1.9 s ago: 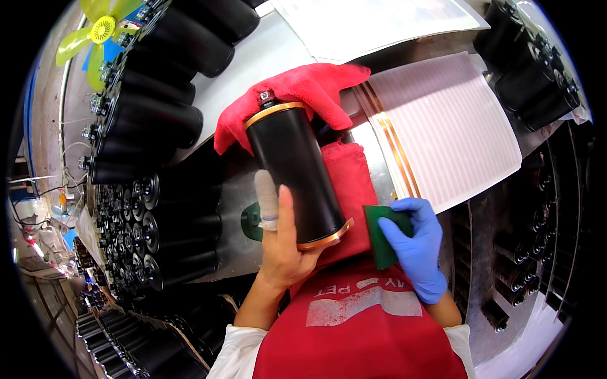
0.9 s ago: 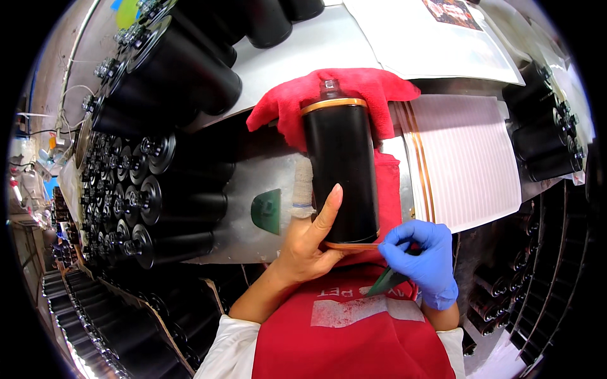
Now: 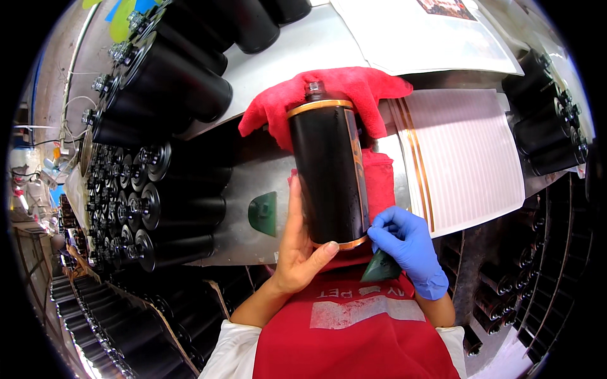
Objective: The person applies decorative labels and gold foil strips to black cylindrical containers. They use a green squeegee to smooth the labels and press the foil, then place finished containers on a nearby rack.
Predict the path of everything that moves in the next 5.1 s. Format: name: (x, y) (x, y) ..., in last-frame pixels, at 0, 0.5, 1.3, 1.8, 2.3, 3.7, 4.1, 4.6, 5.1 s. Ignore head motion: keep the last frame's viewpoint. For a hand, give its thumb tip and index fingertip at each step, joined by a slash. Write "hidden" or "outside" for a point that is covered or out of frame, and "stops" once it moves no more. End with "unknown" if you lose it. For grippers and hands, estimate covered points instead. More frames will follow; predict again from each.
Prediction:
black bottle with gold bands: (328, 171) (329, 172) (331, 173) (332, 171) (337, 169) (338, 205) (507, 274) (501, 241) hidden
green squeegee: (381, 267) (380, 268) (383, 265) (392, 256) (401, 240) (390, 133) (514, 325) (494, 262) (511, 226)
gold foil strip: (342, 245) (338, 245) (341, 245) (343, 243) (348, 241) (338, 269) hidden hidden hidden
left hand: (336, 244)/(296, 178) (347, 243)/(295, 175) (351, 237)/(295, 168) (366, 247)/(296, 177) (351, 269)/(316, 247) (270, 259)/(268, 250) (278, 238)/(284, 232) (417, 211)/(442, 182) (571, 129)/(568, 112)
right hand: (367, 232)/(372, 231) (364, 233)/(371, 232) (368, 229)/(373, 230) (380, 219)/(383, 215) (389, 200)/(357, 163) (331, 111)/(345, 107) (537, 281)/(533, 280) (508, 251)/(507, 257) (517, 263)/(504, 277)

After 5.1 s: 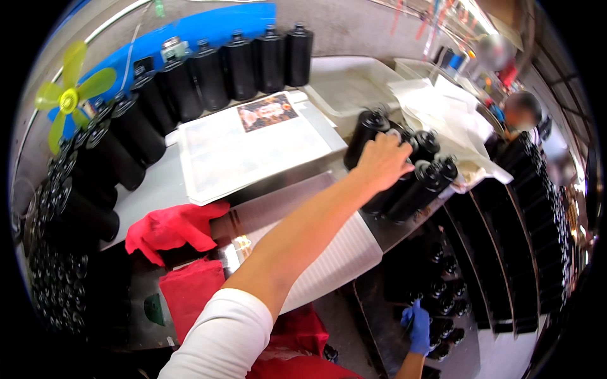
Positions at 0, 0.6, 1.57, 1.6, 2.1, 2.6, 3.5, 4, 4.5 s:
black bottle: (381, 185) (183, 291) (195, 276) (194, 277) (180, 274) (184, 275) (184, 275) (185, 275) (176, 275)
green squeegee: (390, 277) (352, 199) (297, 135) (290, 140) (207, 364) (210, 305) (203, 284) (232, 310) (234, 333)
ornate printed label: (267, 112) (267, 112) (272, 105) (264, 107) (180, 306) (187, 292) (190, 281) (200, 278) (190, 274)
left hand: (411, 167)/(403, 154) (165, 256)/(160, 250) (177, 287)/(159, 261) (177, 287)/(157, 262) (154, 293)/(153, 264) (155, 274)/(157, 272) (158, 256)/(157, 248) (155, 275)/(162, 254) (173, 281)/(155, 248)
right hand: (419, 300)/(410, 317) (326, 162)/(328, 156) (284, 100)/(288, 95) (275, 104)/(278, 97) (187, 309)/(173, 295) (178, 269)/(184, 262) (185, 244)/(192, 244) (208, 266)/(209, 254) (197, 307)/(208, 273)

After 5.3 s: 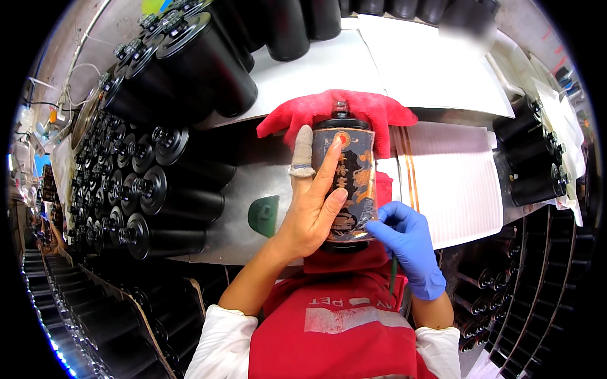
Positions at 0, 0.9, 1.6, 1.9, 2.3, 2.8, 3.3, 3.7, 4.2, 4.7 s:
black bottle: (343, 182) (348, 184) (347, 183) (345, 185) (348, 185) (361, 189) (367, 188) (370, 187) (368, 187) (358, 190)
green squeegee: (394, 273) (397, 282) (396, 270) (393, 257) (398, 239) (403, 216) (409, 211) (409, 211) (409, 214) (407, 206)
ornate printed label: (345, 185) (352, 184) (349, 186) (346, 190) (349, 192) (362, 194) (369, 193) (372, 193) (370, 193) (359, 196)
left hand: (343, 193)/(338, 146) (366, 227)/(366, 159) (337, 201)/(319, 151) (341, 204)/(313, 154) (316, 154)/(319, 142) (321, 145)/(333, 150) (325, 147)/(334, 145) (326, 155)/(334, 149) (323, 147)/(336, 152) (333, 168)/(321, 148)
right hand: (369, 227)/(374, 222) (375, 233)/(384, 217) (367, 234)/(371, 203) (367, 207)/(364, 184) (367, 167)/(363, 157) (386, 151)/(376, 171) (394, 148)/(380, 167) (394, 144)/(375, 153) (392, 146)/(373, 155) (388, 139)/(367, 159)

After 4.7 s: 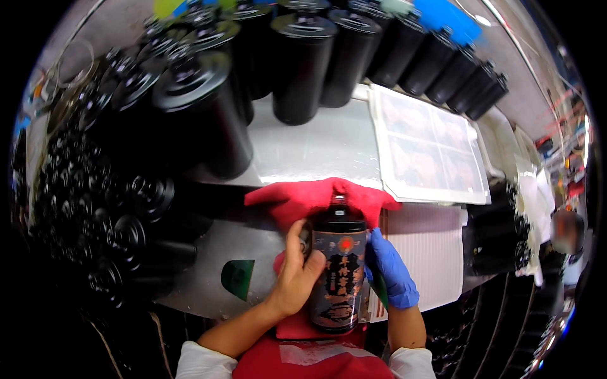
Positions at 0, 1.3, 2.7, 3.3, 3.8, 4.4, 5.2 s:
black bottle: (338, 270) (327, 269) (322, 260) (322, 260) (322, 260) (331, 273) (332, 269)
green squeegee: (379, 287) (368, 283) (434, 268) (430, 237) (434, 224) (430, 361) (385, 298)
ornate printed label: (338, 277) (330, 277) (415, 265) (407, 250) (409, 223) (409, 312) (330, 292)
left hand: (320, 253)/(309, 224) (302, 246)/(305, 224) (409, 280)/(411, 254) (402, 305)/(403, 275) (372, 331)/(386, 319) (342, 336)/(324, 269) (307, 253)/(306, 249)
right hand: (374, 224)/(349, 238) (359, 244)/(365, 238) (434, 240)/(433, 241) (413, 227)/(426, 195) (417, 212)/(422, 200) (423, 318)/(431, 315) (366, 250)/(367, 251)

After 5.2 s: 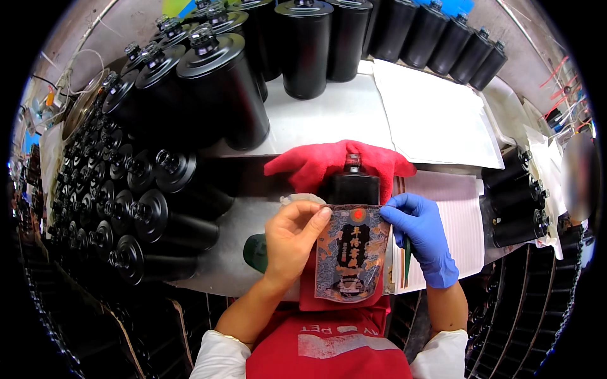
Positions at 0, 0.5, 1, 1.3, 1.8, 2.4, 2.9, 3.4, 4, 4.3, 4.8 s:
green squeegee: (407, 258) (402, 244) (381, 292) (373, 305) (374, 301) (385, 277) (407, 245) (389, 186) (393, 257) (403, 252) (403, 263)
ornate printed label: (351, 253) (351, 235) stops
left hand: (325, 213)/(325, 209) (319, 191)/(321, 193) (346, 251)/(323, 198) (353, 256)/(333, 203) (353, 251)/(330, 199) (346, 228)/(333, 182) (336, 227)/(323, 182) (339, 228)/(316, 180) (342, 231)/(321, 182) (344, 231)/(320, 180) (341, 228)/(321, 177)
right hand: (383, 208)/(385, 211) (380, 190)/(381, 196) (364, 267)/(394, 206) (354, 279)/(380, 219) (357, 279)/(382, 208) (366, 239)/(378, 182) (399, 192)/(392, 178) (424, 133)/(407, 145) (375, 201)/(377, 201) (385, 196)/(385, 196) (383, 206)/(382, 206)

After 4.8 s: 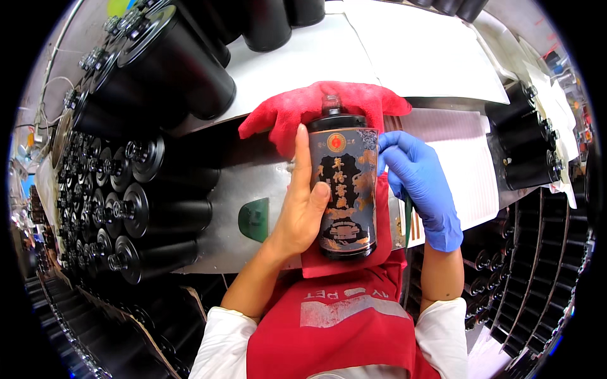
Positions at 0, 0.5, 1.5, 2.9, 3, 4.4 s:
green squeegee: (408, 216) (396, 213) (401, 244) (345, 112) (357, 83) (377, 191)
green squeegee: (253, 219) (253, 219) (253, 219) (253, 219) (253, 219) (311, 200)
left hand: (328, 183)/(298, 129) (335, 176)/(307, 129) (346, 190)/(307, 132) (294, 220)/(269, 179) (286, 218)/(260, 184) (315, 190)/(295, 175)
right hand: (375, 151)/(375, 152) (369, 150)/(371, 152) (370, 212)/(368, 173) (349, 131)/(336, 113) (351, 107)/(339, 90) (376, 180)/(386, 155)

